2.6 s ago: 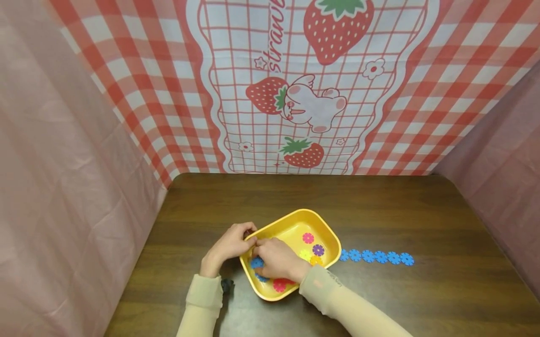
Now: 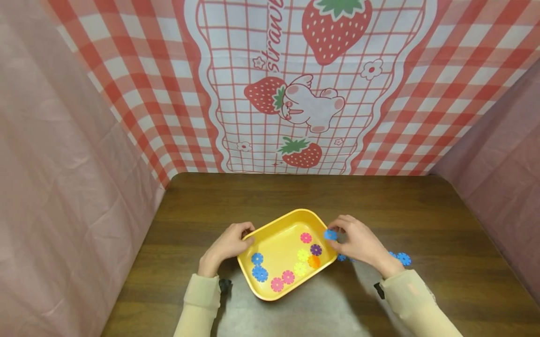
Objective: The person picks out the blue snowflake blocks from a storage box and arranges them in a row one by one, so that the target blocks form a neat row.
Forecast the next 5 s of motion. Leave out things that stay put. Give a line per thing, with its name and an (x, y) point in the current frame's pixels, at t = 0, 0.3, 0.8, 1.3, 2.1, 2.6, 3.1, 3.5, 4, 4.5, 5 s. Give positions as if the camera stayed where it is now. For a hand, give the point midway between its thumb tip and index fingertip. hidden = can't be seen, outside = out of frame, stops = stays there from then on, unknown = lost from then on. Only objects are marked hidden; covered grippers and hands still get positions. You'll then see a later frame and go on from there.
blue snowflake block: (331, 235) (339, 235) (352, 238) (367, 239) (390, 243) (407, 249) (417, 256) stops
right hand: (332, 236) (340, 236) (353, 239) (368, 240) (391, 242) (407, 248) (417, 255) (418, 258) (418, 259) (407, 242) (348, 230)

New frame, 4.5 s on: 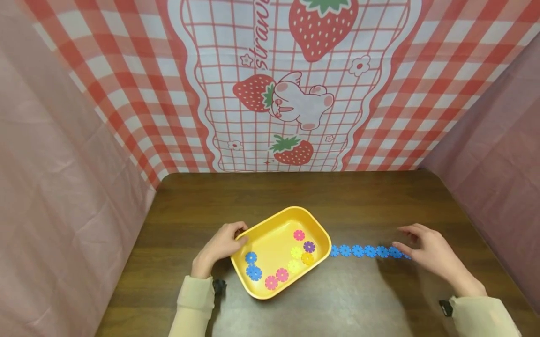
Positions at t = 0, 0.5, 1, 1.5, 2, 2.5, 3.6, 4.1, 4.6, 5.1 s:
blue snowflake block: (254, 273) (254, 273) (254, 273) (254, 273) (254, 271) (258, 268) (287, 247) (306, 237) (323, 233) (337, 231)
right hand: (398, 236) (340, 226) (290, 238) (263, 265) (258, 273) (261, 267) (289, 248) (307, 239) (324, 233) (338, 231)

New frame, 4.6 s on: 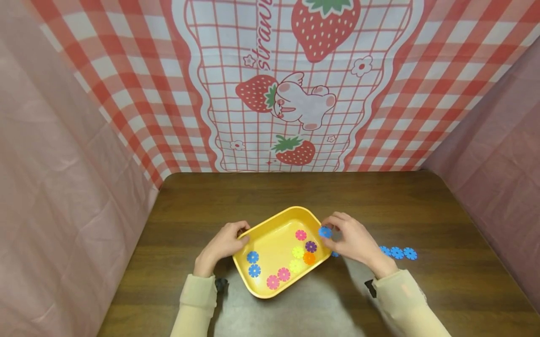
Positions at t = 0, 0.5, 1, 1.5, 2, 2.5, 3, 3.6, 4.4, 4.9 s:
blue snowflake block: (325, 233) (339, 231) (357, 232) (371, 234) (390, 238) (408, 240) (417, 245) (423, 249) (423, 254) (423, 254)
right hand: (326, 233) (340, 232) (357, 233) (372, 235) (390, 237) (408, 239) (418, 243) (423, 248) (424, 253) (412, 240)

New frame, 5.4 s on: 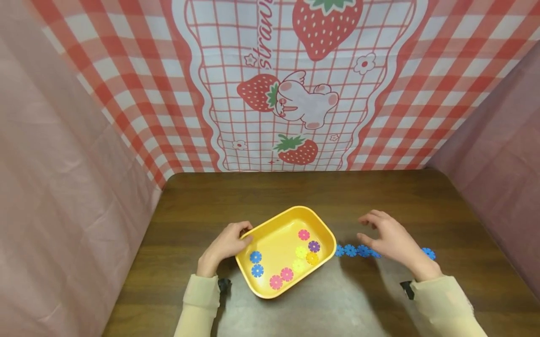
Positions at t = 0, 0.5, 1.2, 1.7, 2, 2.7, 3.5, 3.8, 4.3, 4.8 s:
blue snowflake block: (256, 256) (256, 256) (256, 256) (256, 256) (255, 256) (260, 253) (265, 251) (272, 245) (283, 237) (299, 233)
right hand: (361, 229) (310, 234) (268, 244) (257, 255) (257, 255) (264, 253) (269, 250) (274, 246) (287, 238) (302, 234)

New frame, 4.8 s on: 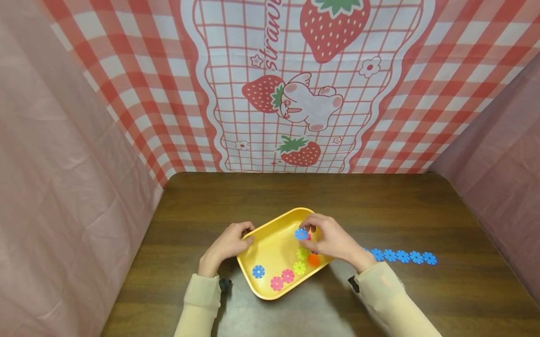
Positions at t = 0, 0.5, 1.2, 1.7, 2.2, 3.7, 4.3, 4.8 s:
blue snowflake block: (301, 234) (315, 231) (339, 230) (359, 234) (387, 238) (443, 255) (445, 258) (444, 259)
right hand: (305, 236) (318, 233) (341, 232) (361, 235) (388, 239) (442, 252) (445, 257) (444, 257)

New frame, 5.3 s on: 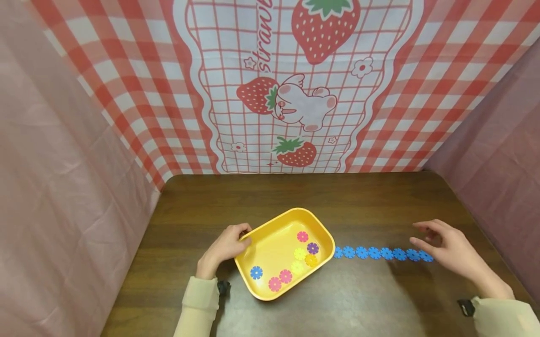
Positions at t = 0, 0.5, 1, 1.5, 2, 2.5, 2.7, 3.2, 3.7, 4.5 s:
blue snowflake block: (256, 272) (256, 272) (256, 272) (256, 272) (256, 272) (256, 272) (256, 274) (259, 269) (268, 259) (308, 242)
right hand: (414, 232) (356, 228) (309, 234) (274, 250) (260, 266) (259, 271) (260, 272) (262, 269) (271, 260) (309, 244)

